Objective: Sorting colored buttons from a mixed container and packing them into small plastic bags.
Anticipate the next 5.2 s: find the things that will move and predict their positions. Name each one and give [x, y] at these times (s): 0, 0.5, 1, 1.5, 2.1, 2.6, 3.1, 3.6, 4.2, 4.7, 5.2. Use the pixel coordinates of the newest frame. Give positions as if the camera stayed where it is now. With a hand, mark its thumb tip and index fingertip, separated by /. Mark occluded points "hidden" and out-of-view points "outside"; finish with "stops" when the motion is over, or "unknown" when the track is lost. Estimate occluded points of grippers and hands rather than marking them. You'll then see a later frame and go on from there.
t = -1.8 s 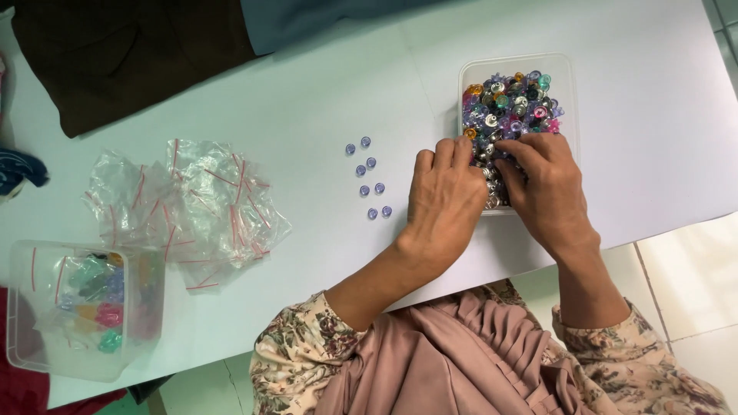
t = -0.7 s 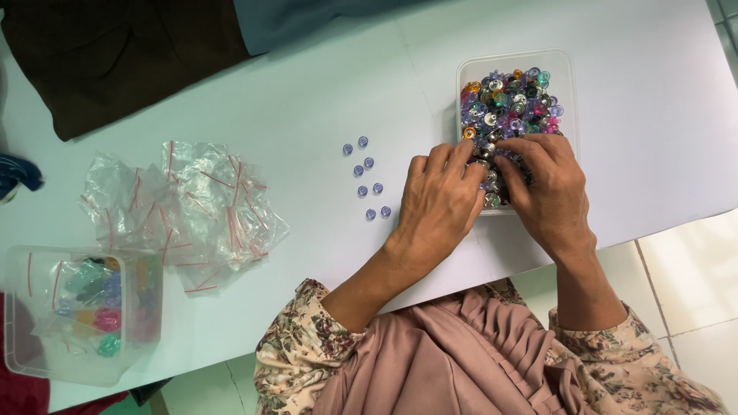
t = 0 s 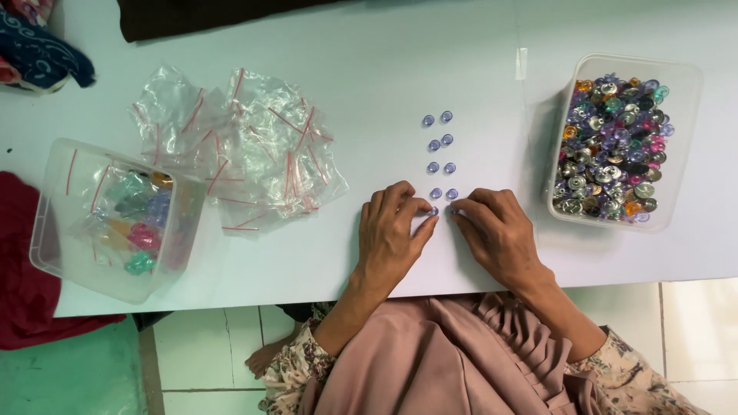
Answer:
small clear zip bag with red seal: hidden hidden hidden [267, 205] [274, 212] [379, 103] [393, 117] [389, 122] [405, 133] [380, 123] [389, 129]
left hand: [435, 218]/[425, 211] [433, 226]/[425, 208] [321, 217]/[316, 212] [279, 217]/[252, 203] [278, 235]/[228, 204] [368, 120]/[362, 118] [389, 128]/[379, 131] [390, 125]/[377, 136] [426, 144]/[405, 96] [409, 136]/[383, 92] [418, 146]/[397, 98]
right hand: [460, 211]/[455, 203] [446, 221]/[445, 207] [378, 218]/[369, 213] [287, 191]/[267, 189] [301, 196]/[299, 189] [425, 121]/[423, 91] [398, 145]/[402, 119] [392, 149]/[393, 121] [401, 138]/[410, 138] [434, 100]/[431, 95] [433, 118]/[427, 111]

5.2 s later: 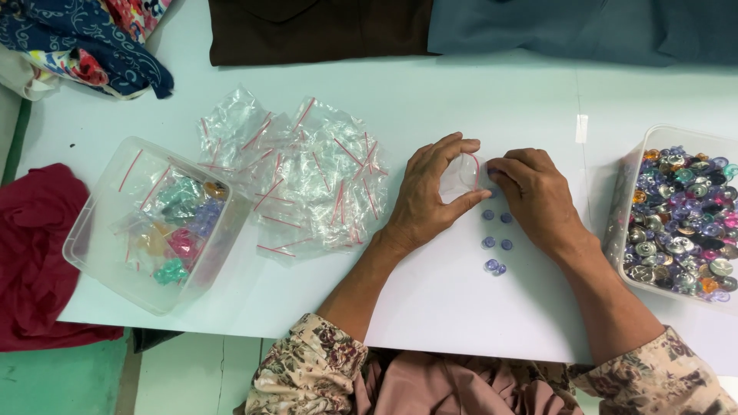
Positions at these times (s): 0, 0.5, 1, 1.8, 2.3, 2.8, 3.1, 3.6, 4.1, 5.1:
pair of purple buttons: [495, 194] [495, 194] [495, 194] [490, 187] [467, 180] hidden hidden hidden hidden hidden
pair of purple buttons: [497, 216] [497, 216] [497, 216] [497, 216] [497, 216] [494, 212] [493, 209] [493, 180] [455, 162] hidden
pair of purple buttons: [497, 243] [497, 243] [497, 243] [497, 243] [497, 243] [497, 243] [497, 243] [497, 243] [497, 243] [508, 178]
left hand: [486, 196]/[474, 147] [490, 197]/[479, 148] [492, 195]/[478, 151] [489, 201]/[480, 153] [492, 198]/[481, 152] [487, 195]/[479, 153] [485, 197]/[480, 155] [491, 198]/[484, 159] [483, 190]/[474, 148] [492, 200]/[484, 157]
right hand: [498, 172]/[492, 166] [499, 170]/[497, 159] [515, 166]/[507, 155] [504, 191]/[498, 181] [494, 180]/[492, 161] [498, 216]/[489, 210] [496, 214]/[488, 206] [490, 187]/[492, 170] [499, 232]/[490, 215] [506, 188]/[510, 173]

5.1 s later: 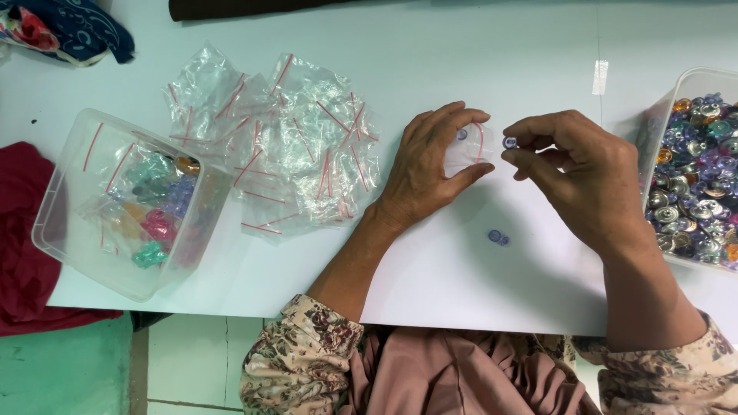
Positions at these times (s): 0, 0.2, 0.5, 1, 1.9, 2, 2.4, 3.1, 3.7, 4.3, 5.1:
small clear zip bag with red seal: [469, 145] [469, 146] [452, 133] [454, 137] [456, 141] [430, 130] [462, 143] [481, 111] [485, 128] [499, 124] [501, 125]
pair of purple buttons: [510, 143] [472, 149] hidden hidden hidden hidden hidden hidden hidden hidden hidden
left hand: [491, 169]/[483, 120] [493, 171]/[486, 120] [480, 155]/[462, 105] [480, 160]/[465, 111] [492, 166]/[466, 111] [470, 143]/[431, 104] [495, 167]/[452, 104] [464, 129]/[463, 126] [468, 149]/[463, 122] [476, 161]/[475, 117] [470, 148]/[471, 107]
right hand: [507, 155]/[512, 137] [505, 153]/[505, 130] [498, 228]/[488, 210] [492, 236]/[487, 241] [514, 147]/[515, 131] [471, 172]/[485, 137] [465, 154]/[475, 142] [498, 116]/[490, 129] [494, 129]/[488, 133] [490, 134]/[486, 143] [494, 140]/[495, 139]

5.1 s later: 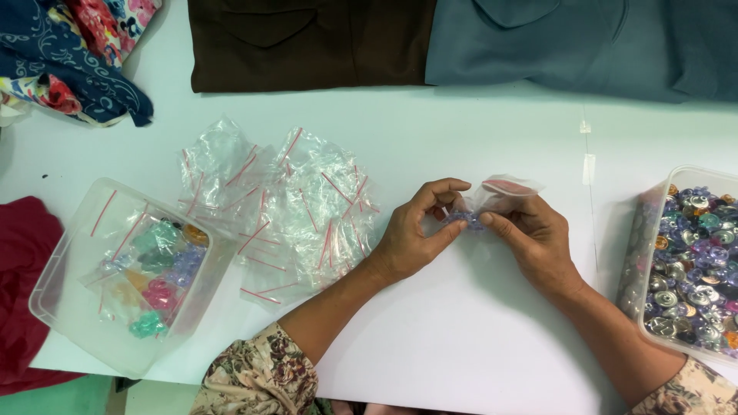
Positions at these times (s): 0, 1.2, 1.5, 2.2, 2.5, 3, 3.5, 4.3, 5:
small clear zip bag with red seal: [494, 204] [478, 198] [472, 198] [477, 201] [473, 201] [476, 195] [475, 198] [464, 204] [464, 206]
left hand: [464, 223]/[465, 187] [468, 217]/[455, 217] [470, 218]/[455, 220] [469, 218]/[456, 218] [463, 212]/[453, 217] [468, 213]/[462, 214] [466, 215]/[461, 203] [462, 214]/[455, 215] [460, 210]/[451, 215]
right hand: [487, 217]/[488, 215] [483, 213]/[490, 181] [490, 209]/[487, 207] [492, 203]/[493, 200] [482, 210]/[482, 209] [487, 209]/[485, 211] [483, 210]/[480, 210] [455, 229]/[458, 229] [450, 230]/[458, 231]

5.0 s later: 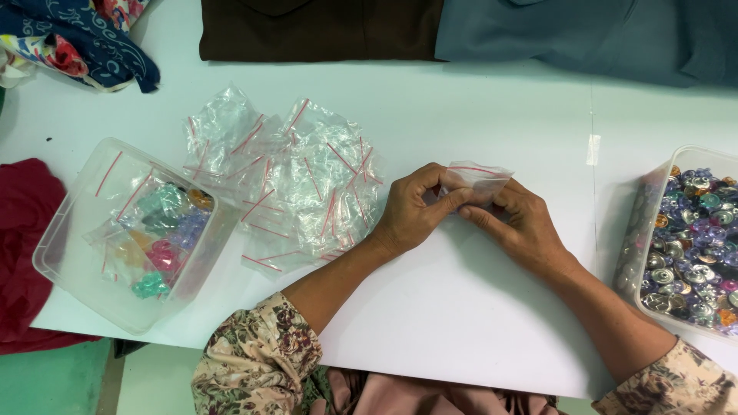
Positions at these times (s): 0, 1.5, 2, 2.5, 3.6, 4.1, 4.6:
small clear zip bag with red seal: [475, 187] [485, 172] [488, 172] [487, 178] [486, 184] [477, 182] [476, 184]
left hand: [471, 190]/[462, 195] [481, 209]/[467, 189] [478, 211]/[464, 196] [479, 215]/[466, 202] [473, 201]/[464, 201] stops
right hand: [461, 210]/[467, 212] [497, 190]/[492, 196] [498, 189]/[495, 195] [483, 196]/[480, 200] [482, 197]/[481, 200] [497, 190]/[496, 192] [497, 192]/[496, 192]

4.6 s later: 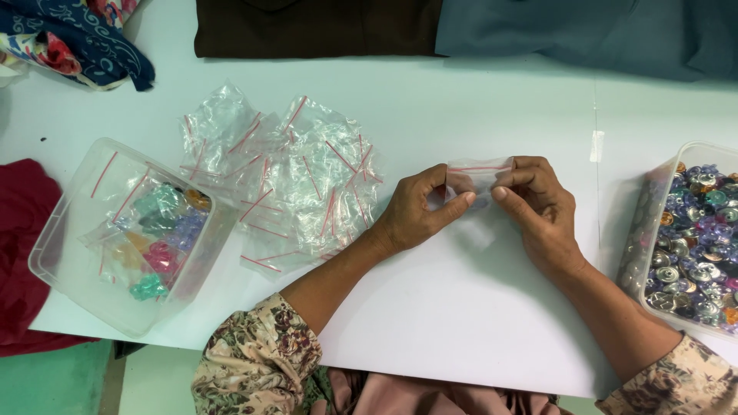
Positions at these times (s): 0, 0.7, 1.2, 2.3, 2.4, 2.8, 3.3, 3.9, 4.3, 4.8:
small clear zip bag with red seal: [477, 182] [494, 186] [484, 187] [476, 204] [474, 205] [473, 207] [464, 212] [472, 209] [470, 211] [473, 198]
left hand: [472, 199]/[465, 198] [470, 196]/[464, 196] [474, 199]/[466, 194] [466, 186]/[468, 176] [464, 183]/[466, 180] [470, 191]/[468, 185] [478, 205]/[476, 204] [464, 187]/[462, 193] [460, 185]/[460, 188] [478, 198]/[469, 192]
right hand: [499, 190]/[497, 191] [494, 195]/[492, 195] [495, 192]/[494, 197] [466, 216]/[473, 215] [465, 218]/[471, 216] [473, 216]/[475, 198] [496, 202]/[491, 203] [484, 210]/[487, 187] [468, 218]/[470, 212] [466, 211]/[476, 216]

